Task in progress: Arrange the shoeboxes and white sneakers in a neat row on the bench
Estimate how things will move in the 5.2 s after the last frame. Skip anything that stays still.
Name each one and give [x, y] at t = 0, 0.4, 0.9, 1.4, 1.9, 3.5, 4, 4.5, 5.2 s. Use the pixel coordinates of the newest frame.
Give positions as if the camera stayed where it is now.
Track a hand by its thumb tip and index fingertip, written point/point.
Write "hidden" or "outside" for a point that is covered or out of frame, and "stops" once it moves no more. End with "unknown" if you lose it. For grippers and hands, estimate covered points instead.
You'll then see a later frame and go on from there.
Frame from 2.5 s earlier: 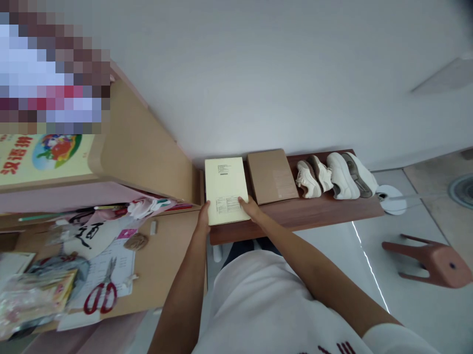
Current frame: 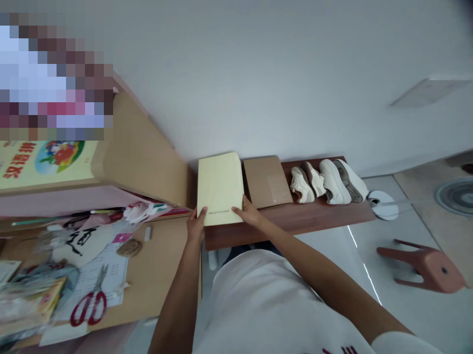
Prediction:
brown cardboard shoebox: [267, 182] [267, 182] [267, 182] [265, 181] [263, 182] [265, 172] [264, 176] [278, 176] [270, 176]
left hand: [206, 207]/[203, 204] [210, 207]/[203, 203] [212, 205]/[202, 199] [254, 196]/[246, 188] [256, 191]/[248, 192] [266, 187]/[256, 181] [261, 193]/[253, 188] unknown

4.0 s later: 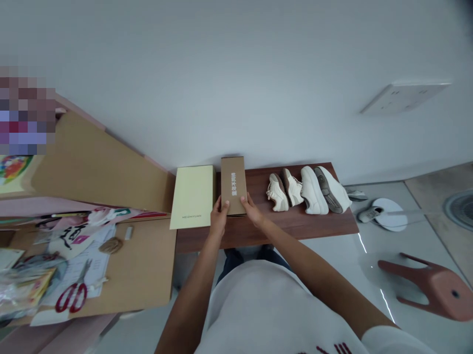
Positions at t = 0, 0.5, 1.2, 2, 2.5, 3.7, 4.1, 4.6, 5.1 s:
brown cardboard shoebox: [234, 184] [246, 185] [239, 185] [238, 190] stops
small cream sneaker: [277, 192] [277, 192] [277, 192] [277, 192] [277, 192] [273, 191] [268, 185] [267, 182] [265, 183]
small cream sneaker: [293, 187] [293, 187] [293, 187] [293, 187] [293, 187] [289, 187] [289, 181] [287, 180] [283, 181]

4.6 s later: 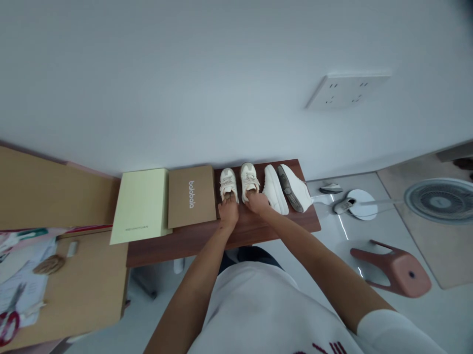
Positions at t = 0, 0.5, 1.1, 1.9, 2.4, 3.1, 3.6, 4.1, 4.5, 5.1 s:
large white lace-up sneaker: [274, 190] [274, 190] [274, 190] [273, 190] [273, 189] [270, 180] [269, 181] [269, 181] [271, 181] [269, 187]
large white lace-up sneaker: [295, 188] [295, 188] [295, 188] [292, 187] [290, 189] [295, 180] [290, 180] [288, 180] [290, 179] [290, 185]
left hand: [236, 204]/[235, 196] [233, 202]/[233, 197] [241, 201]/[239, 195] [277, 215]/[272, 208] [275, 212]/[273, 208] [282, 206]/[281, 201] [280, 206]/[280, 202] [283, 205]/[280, 200] [280, 196]/[278, 193] [200, 222]/[203, 220]
right hand: [246, 202]/[247, 199] [246, 200]/[245, 198] [246, 200]/[248, 196] [301, 199]/[307, 192] [300, 214]/[301, 204] [296, 205]/[298, 200] [290, 203]/[292, 202] [289, 202]/[291, 200] [286, 192]/[289, 192] [251, 205]/[254, 205]

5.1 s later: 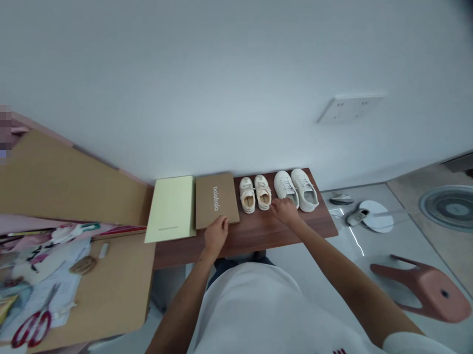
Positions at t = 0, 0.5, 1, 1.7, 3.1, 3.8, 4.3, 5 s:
small cream sneaker: [247, 195] [247, 195] [247, 195] [247, 195] [247, 195] [251, 195] [252, 218] [251, 221]
small cream sneaker: [262, 192] [262, 192] [262, 192] [262, 192] [262, 192] [268, 191] [272, 218] [271, 217]
left hand: [226, 222]/[228, 221] [152, 231]/[150, 231] [147, 225]/[163, 224] [176, 245]/[170, 229] [235, 225]/[227, 210] [259, 218]/[257, 205] [260, 237]/[263, 230] [281, 240]/[275, 232]
right hand: [271, 207]/[273, 207] [195, 231]/[193, 229] [172, 232]/[188, 217] [181, 228]/[180, 227] [234, 208]/[238, 199] [265, 205]/[266, 208] [285, 224]/[282, 220] [296, 211]/[295, 206]

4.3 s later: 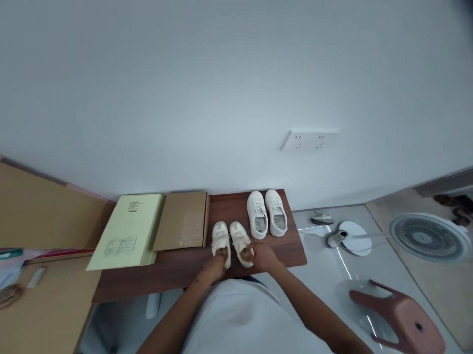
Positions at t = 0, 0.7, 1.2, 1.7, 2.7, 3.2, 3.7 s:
small cream sneaker: [220, 242] [218, 246] [159, 239] [198, 236] [283, 207] [283, 207] hidden
small cream sneaker: [241, 243] [239, 244] [178, 246] [218, 238] [303, 220] [299, 215] [281, 208]
large white lace-up sneaker: [257, 214] [257, 215] [225, 211] stops
large white lace-up sneaker: [276, 212] [277, 212] [248, 209] [262, 223] [259, 217] [259, 222] [259, 217]
left hand: [222, 267]/[228, 258] [244, 272]/[240, 262] [184, 278]/[177, 279] [221, 269]/[213, 269] [280, 230]/[277, 213] [253, 226]/[250, 218] [253, 227]/[253, 227]
right hand: [251, 252]/[250, 247] [265, 237]/[265, 231] [239, 233]/[236, 229] [268, 228]/[268, 230] [295, 235]/[309, 227] [290, 233]/[304, 222] [277, 226]/[287, 211]

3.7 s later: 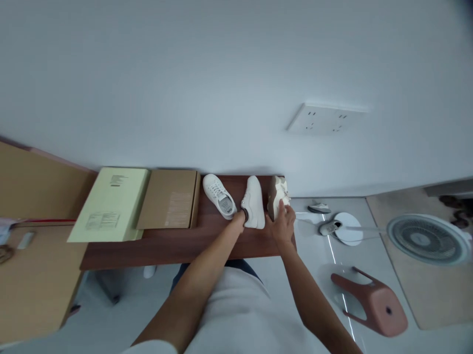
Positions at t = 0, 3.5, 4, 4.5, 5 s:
small cream sneaker: [278, 198] [261, 196] stops
large white lace-up sneaker: [220, 197] [216, 206] [216, 206] [213, 204] [213, 204]
large white lace-up sneaker: [253, 204] [241, 205] stops
left hand: [246, 214]/[246, 213] [222, 232]/[214, 223] [222, 232]/[215, 225] [213, 235]/[205, 225] [169, 254]/[172, 242]
right hand: [271, 216]/[284, 202] [281, 209]/[284, 207] unknown

